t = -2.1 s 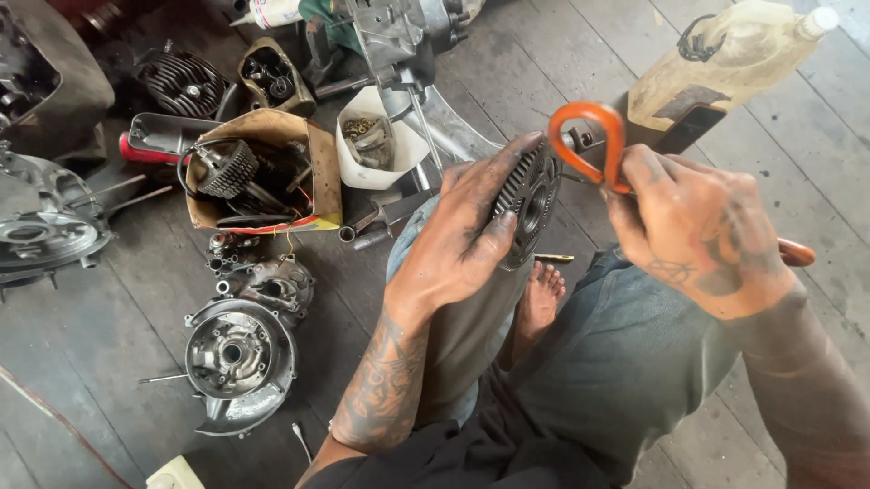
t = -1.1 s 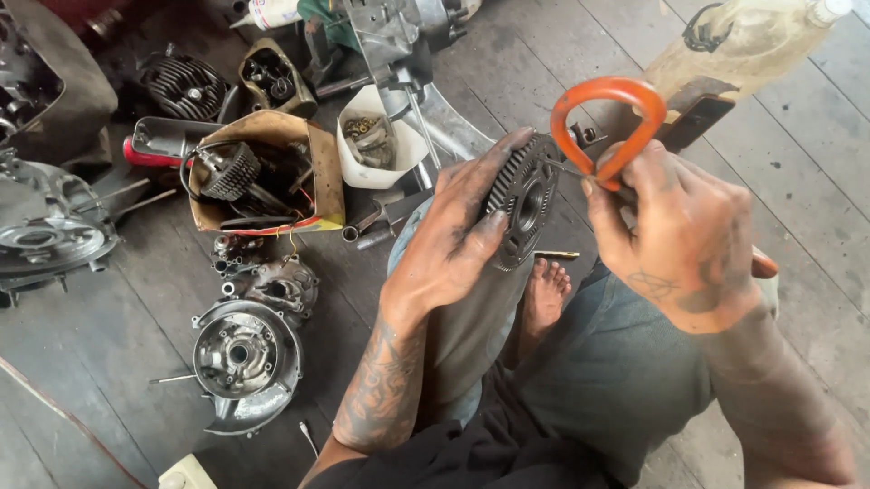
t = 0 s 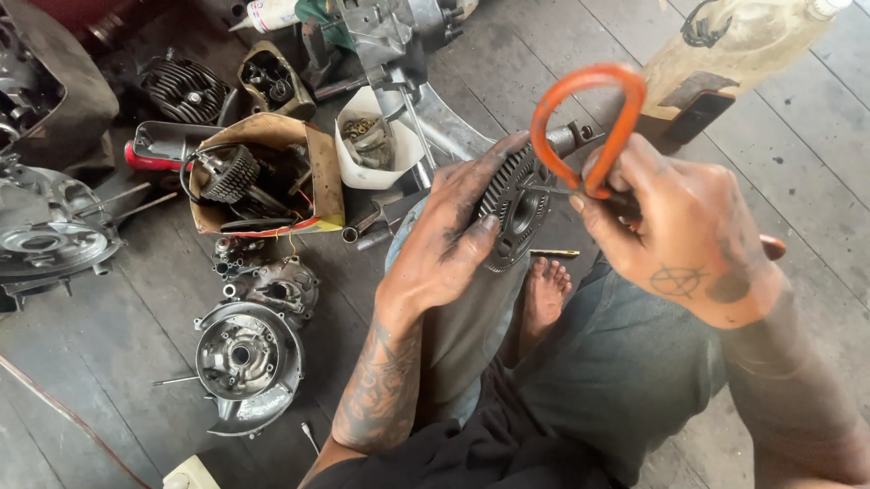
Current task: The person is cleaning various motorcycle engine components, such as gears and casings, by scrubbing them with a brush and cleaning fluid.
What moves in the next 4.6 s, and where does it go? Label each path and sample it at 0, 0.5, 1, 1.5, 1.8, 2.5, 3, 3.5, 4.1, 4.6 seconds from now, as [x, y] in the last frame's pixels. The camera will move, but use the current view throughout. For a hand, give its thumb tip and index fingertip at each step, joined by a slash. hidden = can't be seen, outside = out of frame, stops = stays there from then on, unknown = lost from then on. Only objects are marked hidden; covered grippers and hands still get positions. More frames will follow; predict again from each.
orange-handled scissors: [601, 187] [602, 170] [616, 175] [595, 182] [585, 183] [615, 212] [554, 230] [589, 229] [585, 232] [559, 246]
left hand: [499, 230]/[521, 147] [503, 229]/[518, 143] [508, 237]/[526, 152] [508, 237]/[521, 155] [511, 240]/[540, 163] [501, 229]/[518, 143] [504, 237]/[516, 141] [502, 232]/[521, 140] [499, 223]/[514, 136] [501, 215]/[508, 132]
right hand: [587, 193]/[592, 164] [605, 159]/[605, 151] [613, 167]/[628, 165] [609, 175]/[605, 156] [603, 173]/[604, 166] [592, 204]/[616, 210] [578, 218]/[574, 198] [585, 232]/[592, 208] [571, 248]/[595, 217] [546, 265]/[560, 241]

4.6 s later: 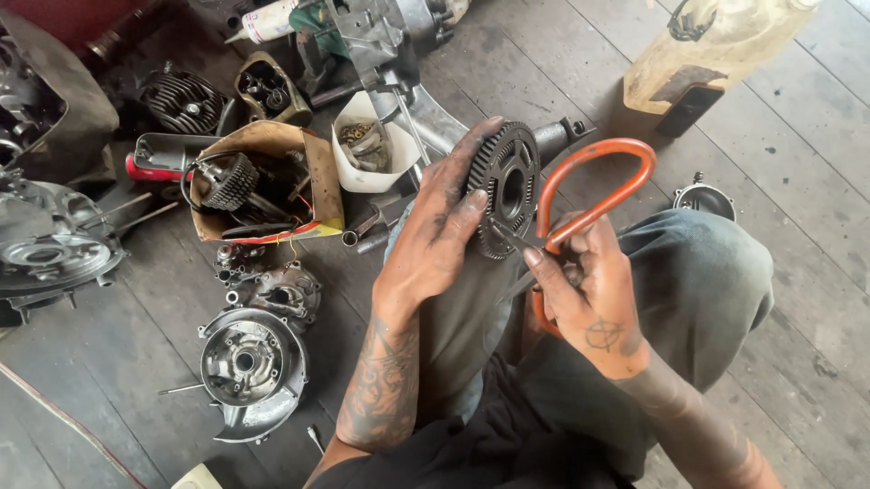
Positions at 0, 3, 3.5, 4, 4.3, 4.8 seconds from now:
steel cluster gear with springs: [504, 190] [347, 277] [304, 273] [359, 293] [389, 331] [358, 337]
orange-handled scissors: [552, 244] hidden hidden [650, 265] stops
yellow-handled wire brush: [534, 253] [534, 253] [534, 253] [534, 253] [534, 253] [502, 251]
left hand: [487, 212]/[492, 131] [319, 290]/[329, 262] [268, 276]/[282, 223] [302, 288]/[348, 259] [334, 323]/[375, 307] [290, 345]/[330, 321]

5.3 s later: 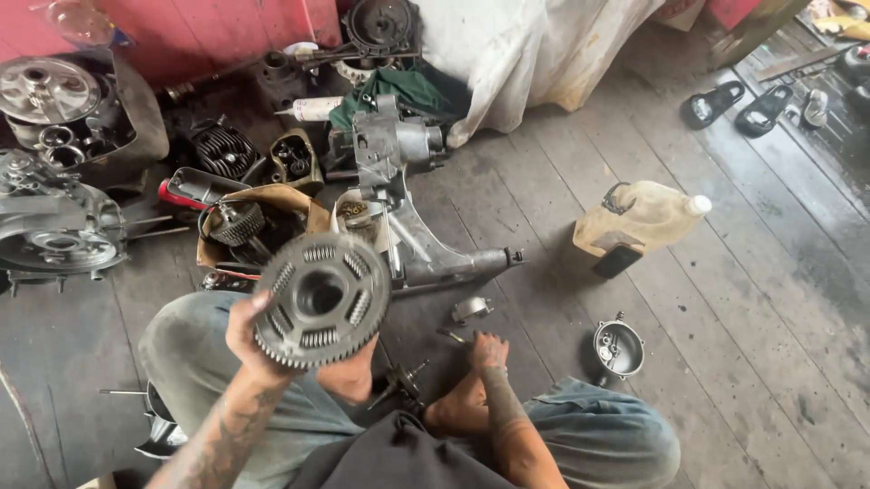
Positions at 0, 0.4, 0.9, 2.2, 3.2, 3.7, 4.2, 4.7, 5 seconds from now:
steel cluster gear with springs: [322, 299] [405, 171] [393, 186] [437, 217] [439, 195] [446, 182] [439, 167] [421, 161] [416, 151]
yellow-handled wire brush: [465, 341] [458, 348] [593, 325] [509, 201] [564, 199] [500, 176] [483, 165] [473, 170] [467, 165]
left hand: [252, 297]/[292, 271] [347, 182]/[369, 165] [363, 196]/[368, 183] [403, 208]/[428, 198] [410, 211]/[414, 176] [443, 208]/[430, 129] [438, 192]/[413, 118] [423, 185]/[396, 108] [419, 180]/[389, 103]
right hand: [474, 346]/[477, 337] [471, 357]/[472, 347] [581, 351]/[564, 342] [503, 212]/[532, 206] [571, 210]/[571, 210] [530, 237]/[513, 174] [507, 226]/[496, 168] [501, 218]/[487, 164] [499, 224]/[482, 165]

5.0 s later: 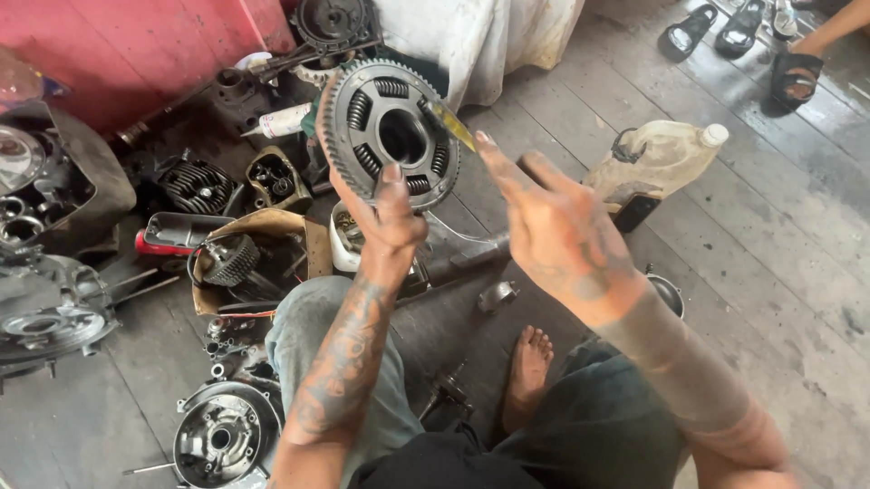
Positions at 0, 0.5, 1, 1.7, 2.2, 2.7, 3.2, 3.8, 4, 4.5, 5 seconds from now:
steel cluster gear with springs: [393, 136] [436, 157] [448, 170] [480, 200] [485, 234] [493, 306] [495, 308] [494, 300] [501, 299] [494, 309] [497, 290]
yellow-handled wire brush: [464, 134] [585, 107] [508, 138] [532, 152] [562, 165] [566, 242] [551, 246] [545, 237] [551, 241] [642, 230] [577, 240]
left hand: [405, 171]/[344, 83] [429, 203]/[428, 178] [423, 200]/[420, 157] [441, 206]/[466, 174] [429, 186]/[479, 182] [466, 269]/[517, 262] [460, 269]/[515, 276] [451, 256]/[510, 245] [456, 257]/[520, 254] [435, 256]/[522, 244] [447, 237]/[526, 260]
right hand: [515, 201]/[479, 133] [600, 133]/[584, 83] [562, 165]/[519, 132] [575, 170]/[535, 150] [587, 171]/[565, 157] [585, 247]/[568, 223] [565, 244]/[556, 231] [554, 251]/[545, 237] [557, 254]/[551, 238] [652, 244]/[636, 227] [585, 255]/[578, 236]

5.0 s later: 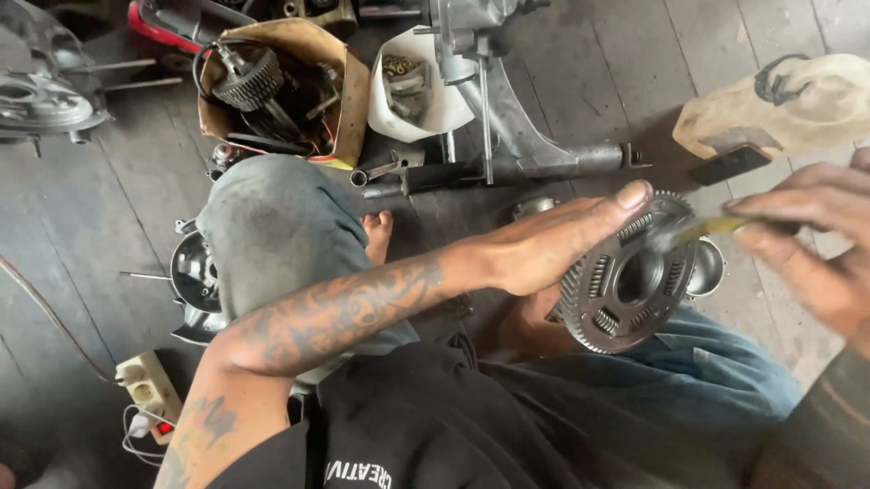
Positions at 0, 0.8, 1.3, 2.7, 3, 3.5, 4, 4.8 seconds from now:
steel cluster gear with springs: [631, 274] [630, 244] [621, 219] [588, 176] [596, 183] [574, 195] [576, 224] [448, 252]
yellow-handled wire brush: [727, 224] [725, 206] [704, 204] [721, 213] [696, 227] [682, 255] [719, 236] [550, 265]
left hand: [619, 193]/[664, 236] [619, 171]/[671, 188] [614, 155]/[661, 177] [535, 123]/[578, 122] [549, 139]/[588, 147] [527, 137]/[565, 152] [550, 181]/[579, 206] [456, 272]/[442, 232]
right hand: [728, 246]/[732, 219] [732, 210]/[740, 200] [735, 214]/[736, 202] [726, 225]/[730, 215] [715, 226]/[724, 219] [694, 246]/[697, 250] [726, 240]/[732, 241] [525, 280]/[526, 274]

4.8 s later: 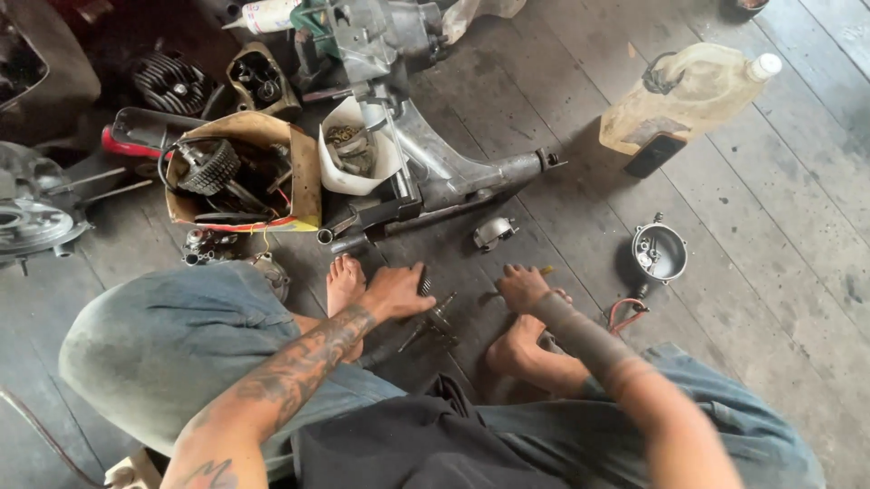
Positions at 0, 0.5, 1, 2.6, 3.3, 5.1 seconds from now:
steel cluster gear with springs: [424, 283] [416, 271] [408, 270] [413, 277] [424, 281] hidden
yellow-handled wire brush: [527, 276] [500, 296] [495, 301] [488, 302] [504, 315] hidden
left hand: [434, 299]/[416, 266] [426, 289]/[409, 252] [414, 287]/[401, 252] [420, 298]/[410, 258] [433, 297]/[419, 260] [476, 357]/[472, 348]
right hand: [507, 295]/[508, 290] [490, 305]/[494, 302] [495, 312]/[491, 303] [487, 315]/[486, 303] [512, 306]/[513, 296] unknown

